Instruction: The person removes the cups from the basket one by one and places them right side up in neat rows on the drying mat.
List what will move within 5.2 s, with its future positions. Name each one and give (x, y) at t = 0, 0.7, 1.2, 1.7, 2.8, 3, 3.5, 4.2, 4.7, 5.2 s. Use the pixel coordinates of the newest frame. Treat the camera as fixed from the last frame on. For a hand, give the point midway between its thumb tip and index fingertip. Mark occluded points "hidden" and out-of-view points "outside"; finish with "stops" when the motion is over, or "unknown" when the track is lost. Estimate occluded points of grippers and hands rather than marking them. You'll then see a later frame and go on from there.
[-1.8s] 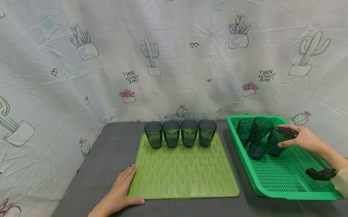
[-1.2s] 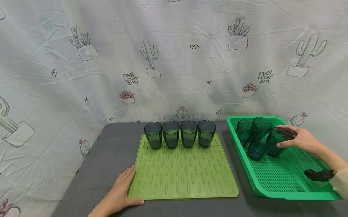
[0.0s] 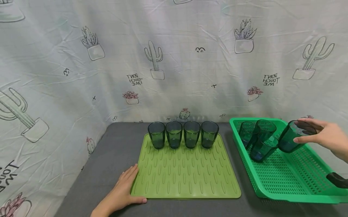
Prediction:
dark green translucent cup: (295, 136) (295, 122) (269, 114) (234, 114) (197, 134) (188, 139) (168, 148) (157, 153) stops
right hand: (294, 128) (295, 115) (270, 108) (233, 109) (192, 130) (183, 135) (162, 144) (152, 149) stops

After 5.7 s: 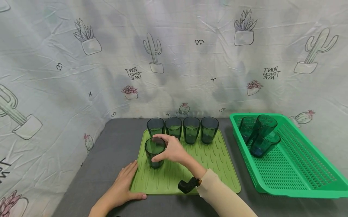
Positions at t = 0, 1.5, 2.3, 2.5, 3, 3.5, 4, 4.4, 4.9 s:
right hand: (149, 149) (149, 147) (151, 148) (155, 145) (192, 135) (258, 103) (278, 125) (278, 131) (273, 134)

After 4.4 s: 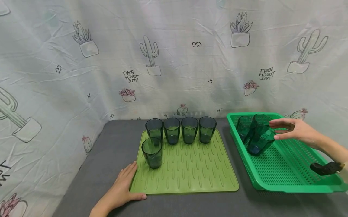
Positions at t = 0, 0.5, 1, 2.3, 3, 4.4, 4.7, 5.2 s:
dark green translucent cup: (261, 142) (261, 142) (261, 144) (261, 144) (262, 144) (231, 125) (208, 139) (185, 148)
right hand: (274, 131) (269, 134) (263, 138) (263, 138) (263, 138) (232, 120) (206, 133) (181, 144)

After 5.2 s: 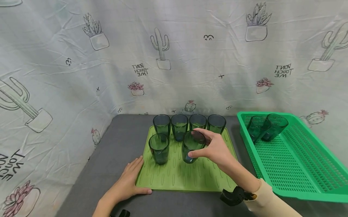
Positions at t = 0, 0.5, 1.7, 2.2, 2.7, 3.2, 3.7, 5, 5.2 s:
dark green translucent cup: (193, 146) (185, 148) (178, 149) stops
right hand: (189, 142) (181, 144) (175, 144) (175, 144) (175, 144) (181, 141) (226, 114) (274, 115) (275, 118)

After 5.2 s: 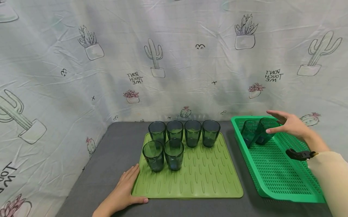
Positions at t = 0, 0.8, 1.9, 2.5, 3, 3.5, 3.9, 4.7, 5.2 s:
dark green translucent cup: (266, 131) (267, 133) (265, 130) (266, 132) (266, 132) (267, 132) (273, 127) (265, 114) (243, 121)
right hand: (267, 120) (266, 126) (266, 124) (266, 125) (266, 125) (268, 125) (274, 120) (269, 108) (246, 116)

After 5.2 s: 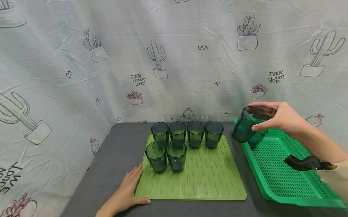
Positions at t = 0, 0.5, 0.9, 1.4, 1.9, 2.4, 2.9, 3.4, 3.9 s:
dark green translucent cup: (249, 124) (226, 132) (210, 140) (199, 152) (196, 154) (197, 154) (197, 154) (197, 154) (198, 151)
right hand: (250, 117) (225, 126) (207, 135) (195, 148) (192, 150) (192, 150) (192, 150) (192, 150) (194, 145)

